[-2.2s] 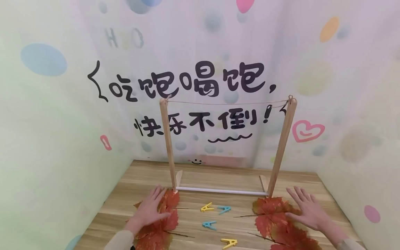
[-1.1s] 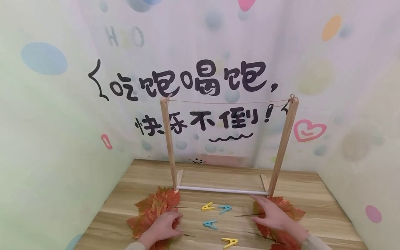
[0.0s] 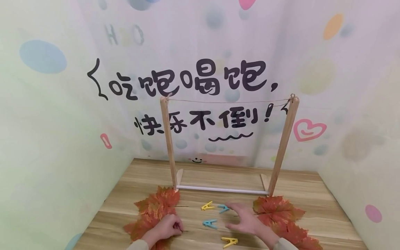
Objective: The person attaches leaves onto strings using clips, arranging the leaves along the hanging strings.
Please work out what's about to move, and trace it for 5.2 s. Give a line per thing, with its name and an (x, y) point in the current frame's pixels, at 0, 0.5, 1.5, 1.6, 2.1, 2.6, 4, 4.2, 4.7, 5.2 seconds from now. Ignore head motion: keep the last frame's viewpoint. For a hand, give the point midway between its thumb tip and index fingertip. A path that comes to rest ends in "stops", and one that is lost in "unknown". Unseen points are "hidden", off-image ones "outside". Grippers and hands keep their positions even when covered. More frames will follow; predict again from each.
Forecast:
red-orange maple leaf: (146, 231) (146, 230) (159, 216) (161, 213) (175, 199) (181, 188) (190, 151) (190, 146) (191, 142) (189, 143)
blue clothespin: (210, 224) (210, 224) (211, 225) (210, 225) (215, 223) (222, 213) (225, 175) (224, 171) (222, 160) (217, 142)
left hand: (182, 231) (182, 223) (183, 194) (182, 190) (184, 176) (187, 164) (190, 126) (189, 121) (189, 115) (188, 114)
right hand: (225, 214) (213, 219) (213, 225) (213, 225) (219, 222) (225, 213) (229, 175) (228, 171) (226, 159) (220, 141)

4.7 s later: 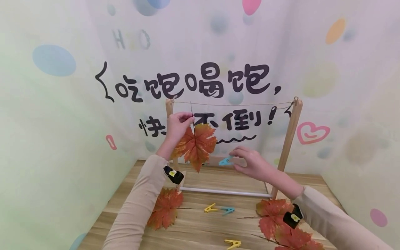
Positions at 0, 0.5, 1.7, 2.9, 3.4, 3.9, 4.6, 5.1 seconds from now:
blue clothespin: (226, 162) (221, 143) (209, 109) (200, 102) (199, 101) stops
right hand: (230, 161) (224, 143) (214, 107) (205, 100) (204, 99) (202, 100) (202, 99) (208, 106)

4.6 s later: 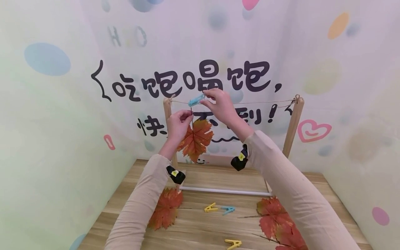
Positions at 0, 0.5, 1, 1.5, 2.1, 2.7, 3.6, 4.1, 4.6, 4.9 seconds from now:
left hand: (192, 114) (192, 117) (189, 117) (191, 128) (190, 154) (187, 176) (190, 199) (190, 207) (189, 209) (193, 206)
right hand: (201, 98) (207, 105) (220, 120) (230, 141) (238, 170) (236, 190) (230, 206) (228, 208) (223, 206) (220, 206)

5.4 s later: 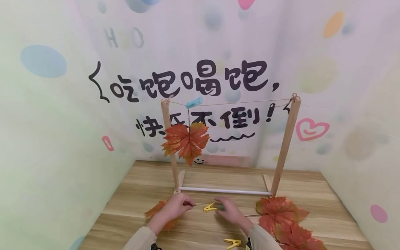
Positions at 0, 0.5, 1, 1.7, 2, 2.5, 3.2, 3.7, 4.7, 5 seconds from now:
red-orange maple leaf: (162, 212) (162, 217) (182, 216) (202, 202) (208, 192) (209, 177) (214, 166) (213, 155) (213, 149) (213, 147)
yellow clothespin: (210, 208) (210, 208) (211, 208) (224, 193) (227, 183) (234, 170) (245, 155) (250, 147) (237, 126) (231, 113)
left hand: (194, 206) (192, 209) (200, 202) (210, 188) (214, 178) (215, 160) (217, 141) (215, 126) (214, 118) (214, 117)
right hand: (215, 204) (213, 207) (214, 208) (227, 193) (231, 183) (238, 171) (251, 155) (256, 148) (243, 125) (237, 112)

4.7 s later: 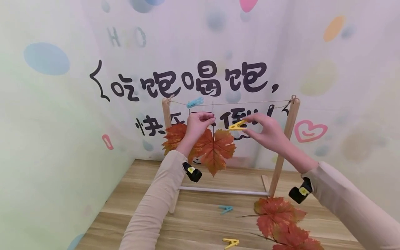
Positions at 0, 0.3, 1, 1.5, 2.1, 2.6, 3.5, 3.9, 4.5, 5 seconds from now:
yellow clothespin: (238, 126) (232, 113) (224, 103) (222, 101) (220, 102) stops
left hand: (214, 118) (214, 117) (215, 117) (215, 116) (215, 116) (215, 116) (212, 118) (210, 121) (210, 136) (214, 149)
right hand: (243, 126) (237, 112) (229, 101) (227, 98) (224, 99) (225, 98) (240, 107) (245, 120) (253, 148) (257, 170)

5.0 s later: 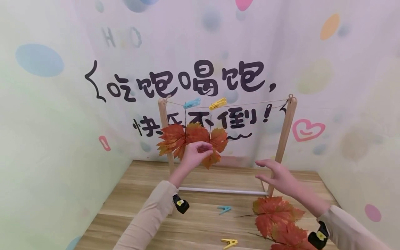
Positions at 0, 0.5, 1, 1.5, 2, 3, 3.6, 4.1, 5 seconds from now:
red-orange maple leaf: (292, 239) (292, 239) (292, 239) (292, 239) (292, 239) (299, 243) (295, 241) (283, 224) (274, 212)
left hand: (212, 150) (215, 170) (217, 188) (220, 204) (221, 214) (223, 234) (226, 242) (226, 246) (223, 245)
right hand: (255, 170) (255, 193) (256, 218) (258, 232) (260, 238) (264, 231) (266, 215) (262, 194) (255, 177)

